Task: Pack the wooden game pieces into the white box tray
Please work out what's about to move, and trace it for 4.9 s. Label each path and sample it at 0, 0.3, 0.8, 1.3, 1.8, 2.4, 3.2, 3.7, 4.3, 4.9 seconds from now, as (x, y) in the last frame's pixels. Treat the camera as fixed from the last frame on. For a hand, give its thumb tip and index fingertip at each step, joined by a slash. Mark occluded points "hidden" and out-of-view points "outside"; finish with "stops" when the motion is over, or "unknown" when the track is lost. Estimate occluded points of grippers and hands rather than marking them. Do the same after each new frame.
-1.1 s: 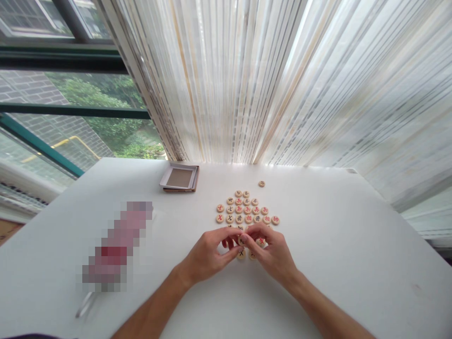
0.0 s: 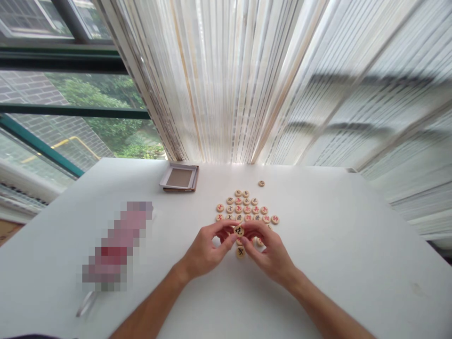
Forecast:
round wooden game piece with black character: (239, 231) (238, 233) (238, 239) (239, 231) (240, 230) (242, 239) (214, 229) (216, 231) stops
left hand: (237, 236)/(239, 223) (238, 237)/(239, 229) (238, 236)/(238, 235) (233, 233)/(239, 223) (238, 238)/(239, 225) (241, 246)/(244, 235) (215, 234)/(214, 226) (216, 236)/(215, 229) (219, 234)/(219, 227) (219, 233)/(218, 227)
right hand: (243, 238)/(241, 230) (242, 241)/(240, 235) (241, 245)/(238, 238) (243, 239)/(241, 230) (246, 235)/(242, 228) (244, 234)/(244, 238) (255, 224)/(251, 223) (287, 197)/(285, 197) (285, 196)/(282, 197) (283, 197)/(281, 198)

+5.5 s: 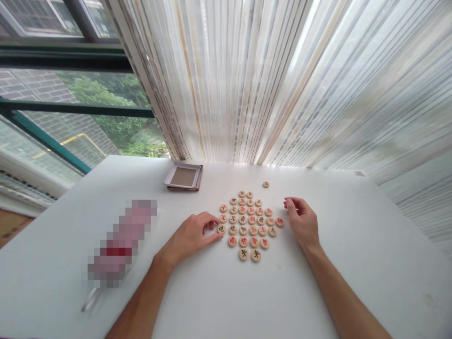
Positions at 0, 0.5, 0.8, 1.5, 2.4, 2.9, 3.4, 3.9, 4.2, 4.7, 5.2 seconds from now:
round wooden game piece with black character: (266, 185) (266, 185) (266, 185) (266, 185) hidden hidden (244, 228) (244, 233) stops
left hand: (221, 234)/(219, 226) (221, 233)/(219, 228) (222, 234)/(219, 228) (220, 209)/(220, 210) (269, 188)/(271, 187) (267, 191)/(269, 185) (252, 233)/(248, 223) (241, 235)/(242, 229) (241, 240)/(242, 229) stops
right hand: (288, 199)/(285, 199) (288, 199)/(285, 200) (288, 199)/(286, 200) (289, 199)/(286, 200) (295, 198)/(288, 198) (291, 202)/(286, 201) (252, 238)/(248, 225) (248, 240)/(242, 227) (249, 243)/(242, 225) (248, 242)/(243, 230) (251, 240)/(246, 233)

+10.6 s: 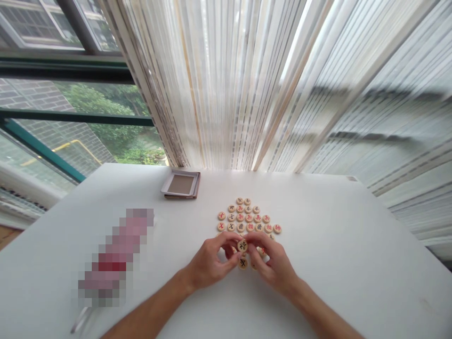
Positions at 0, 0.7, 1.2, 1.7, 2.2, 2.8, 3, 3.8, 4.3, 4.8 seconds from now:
round wooden game piece with black character: (242, 246) (240, 244) (239, 250) (241, 243) (242, 246) (242, 252) (239, 246) (212, 225) stops
left hand: (240, 256)/(243, 241) (239, 248)/(241, 241) (239, 245)/(238, 245) (239, 251)/(242, 238) (241, 256)/(245, 241) (240, 259)/(247, 248) (236, 253)/(241, 242) (212, 229)/(214, 222) stops
right hand: (251, 246)/(244, 241) (246, 253)/(243, 245) (245, 257)/(240, 250) (248, 251)/(243, 242) (246, 252)/(245, 244) (245, 247)/(250, 250) (247, 248)/(246, 247) (291, 206)/(289, 206) (281, 210)/(280, 210) (277, 223)/(280, 224)

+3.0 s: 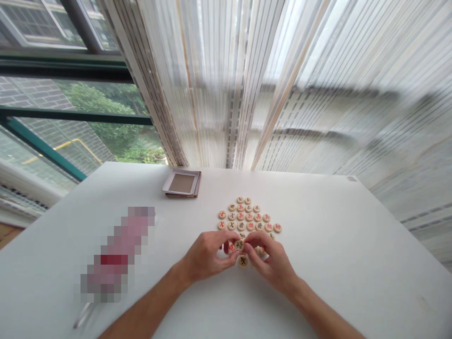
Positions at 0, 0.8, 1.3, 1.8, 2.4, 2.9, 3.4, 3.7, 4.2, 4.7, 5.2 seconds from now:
round wooden game piece with black character: (239, 244) (212, 224) stops
white box tray: (182, 183) (182, 183) (182, 183) (182, 183) (182, 183) (182, 183) (182, 183) (182, 184) (186, 182) (225, 182) (237, 259)
left hand: (236, 251)/(241, 240) (212, 228)/(214, 221) (212, 228)/(214, 221) (212, 228)/(214, 221) (213, 228)/(214, 221) (209, 219)/(211, 215) (202, 203)/(205, 196) (182, 169)/(178, 163) (180, 176)/(176, 173) (214, 171)/(215, 175) (218, 236)/(220, 219)
right hand: (247, 246)/(246, 246) (290, 205)/(288, 205) (281, 209)/(280, 209) (277, 222)/(279, 223) (278, 221)/(278, 223) (281, 212)/(279, 217) (282, 211)/(279, 215) (283, 211)/(279, 215) (283, 208)/(279, 216) (291, 205)/(283, 203) (265, 257)/(262, 229)

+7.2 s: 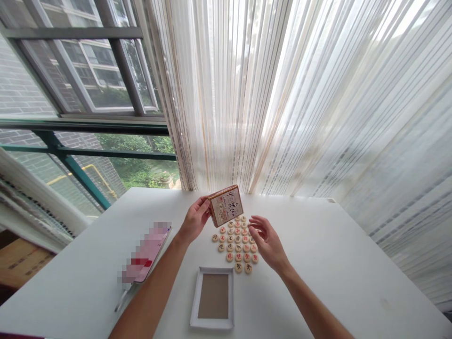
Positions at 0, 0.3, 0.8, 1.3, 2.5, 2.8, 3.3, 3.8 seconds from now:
brown printed box lid: (227, 205) (231, 210) (235, 194) (237, 200) (239, 203) stops
left hand: (209, 201)/(215, 199) (209, 202)/(216, 200) (228, 203)/(225, 192) (233, 209)/(230, 201) (219, 239)/(224, 229) (201, 319)/(205, 263) (198, 337)/(204, 273) (203, 328)/(207, 268)
right hand: (251, 227)/(251, 218) (246, 216)/(242, 209) (248, 186)/(250, 186) unknown

